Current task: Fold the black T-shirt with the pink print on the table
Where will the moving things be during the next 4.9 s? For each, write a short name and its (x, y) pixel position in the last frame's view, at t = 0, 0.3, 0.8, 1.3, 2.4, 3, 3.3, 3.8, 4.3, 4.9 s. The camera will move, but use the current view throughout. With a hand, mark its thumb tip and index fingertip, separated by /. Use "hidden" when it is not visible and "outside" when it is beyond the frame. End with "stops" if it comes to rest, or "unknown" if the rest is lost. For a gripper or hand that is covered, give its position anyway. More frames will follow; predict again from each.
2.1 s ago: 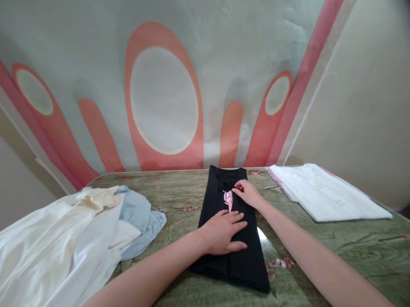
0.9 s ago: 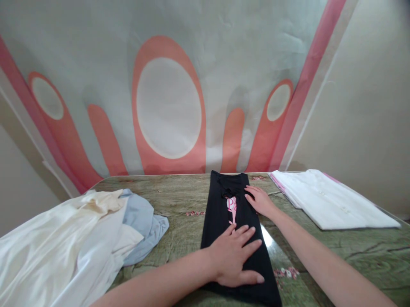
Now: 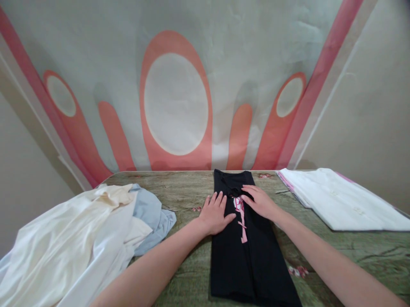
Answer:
black T-shirt with pink print: (245, 226) (248, 228) (253, 234) (263, 235) (264, 231) (264, 230) (265, 230) (266, 230) (264, 226) (263, 226)
left hand: (235, 215)/(227, 197) (245, 224)/(229, 203) (271, 260)/(251, 225) (235, 205)/(235, 197) (242, 187)/(245, 181) (239, 182)/(239, 180) (232, 177)/(233, 175) (238, 177)/(238, 176) (219, 173)/(224, 170) (226, 175)/(229, 171)
right hand: (243, 197)/(240, 190) (240, 195)/(235, 189) (238, 196)/(233, 192) (248, 200)/(242, 195) (260, 186)/(260, 189) (261, 185)/(260, 188) (262, 185)/(261, 188) (255, 176)/(257, 169) (249, 182)/(247, 181) (254, 181)/(253, 184)

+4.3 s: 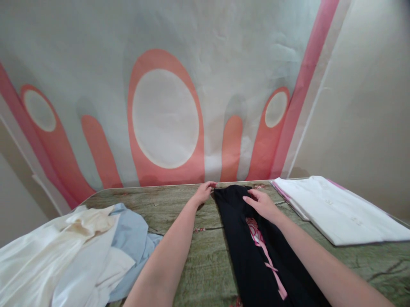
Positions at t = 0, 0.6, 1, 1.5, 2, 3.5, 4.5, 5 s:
black T-shirt with pink print: (264, 246) (264, 246) (263, 246) (263, 247) (262, 250) (261, 247) (251, 245) (251, 245)
left hand: (214, 186)/(219, 183) (220, 188)/(223, 184) (221, 189)/(222, 187) (232, 197)/(234, 193) (242, 220)/(235, 201) (219, 188)/(213, 184) (230, 216)/(228, 204) (230, 217)/(227, 204)
right hand: (245, 197)/(242, 195) (250, 195)/(249, 197) (249, 199)/(252, 203) (250, 200)/(251, 203) (252, 200)/(254, 196) (260, 203)/(263, 199) (237, 213)/(234, 202) (237, 216)/(234, 206)

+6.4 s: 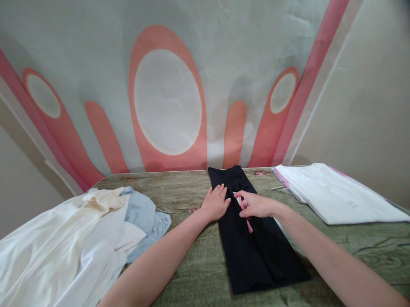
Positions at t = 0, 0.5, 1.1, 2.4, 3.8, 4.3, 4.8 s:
left hand: (230, 199)/(228, 188) (229, 199)/(227, 188) (248, 219)/(237, 199) (231, 204)/(230, 193) (236, 188)/(231, 178) (236, 193)/(227, 182) (235, 194)/(228, 183)
right hand: (243, 216)/(234, 201) (247, 220)/(243, 212) (247, 209)/(246, 209) (241, 202)/(242, 204) (240, 194)/(239, 193) (242, 190)/(241, 187) (240, 172)/(239, 171)

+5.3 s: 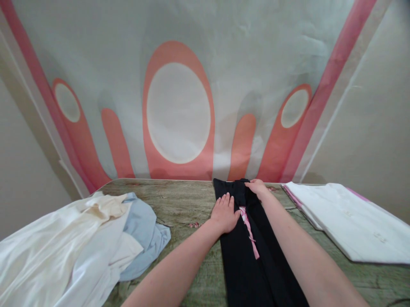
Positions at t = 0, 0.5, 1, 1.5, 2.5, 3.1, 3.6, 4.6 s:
left hand: (242, 211)/(234, 197) (238, 193)/(234, 188) (247, 193)/(236, 182) (249, 200)/(244, 195) (248, 197)/(247, 190) (230, 181)/(229, 182) (221, 180)/(221, 179) (223, 180)/(224, 177)
right hand: (243, 184)/(247, 186) (264, 173)/(266, 173) (259, 175)/(260, 170) (260, 177)/(259, 170) (260, 176)/(260, 170) (252, 179)/(251, 173) (248, 185)/(247, 178) (248, 185)/(248, 178)

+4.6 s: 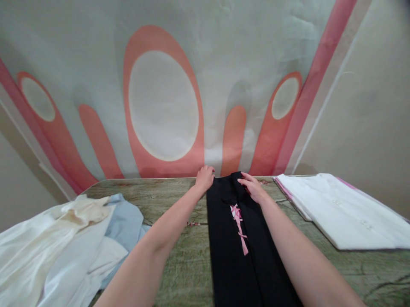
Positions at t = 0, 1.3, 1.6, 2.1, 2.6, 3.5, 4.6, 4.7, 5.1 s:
black T-shirt with pink print: (243, 236) (243, 238) (242, 235) (242, 234) (243, 235) (243, 235) (231, 233) stops
left hand: (214, 177)/(215, 174) (238, 202)/(235, 191) (231, 193)/(227, 195) (224, 184)/(224, 184) (218, 187)/(219, 185) (221, 190)/(215, 180) (223, 190)/(228, 188) (227, 192)/(230, 189) (224, 205)/(230, 193)
right hand: (238, 180)/(238, 173) (231, 180)/(230, 172) (247, 173)/(244, 170) (243, 180)/(237, 174) (233, 184)/(233, 178) (233, 184)/(234, 177) (238, 258)/(230, 231) (242, 261)/(234, 242) outside/(241, 297)

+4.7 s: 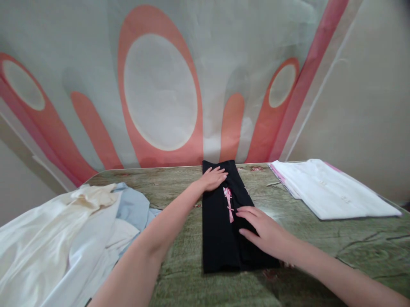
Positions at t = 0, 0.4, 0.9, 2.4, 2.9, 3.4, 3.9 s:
left hand: (226, 177)/(229, 175) (223, 189)/(229, 178) (225, 189)/(230, 182) (222, 185)/(227, 181) (218, 184)/(220, 177) (220, 186)/(222, 184) (211, 183)/(218, 179)
right hand: (241, 231)/(233, 217) (252, 264)/(240, 256) (254, 253)/(245, 257) (254, 247)/(249, 242) (250, 254)/(236, 225) (246, 229)/(235, 211) (224, 189)/(221, 180)

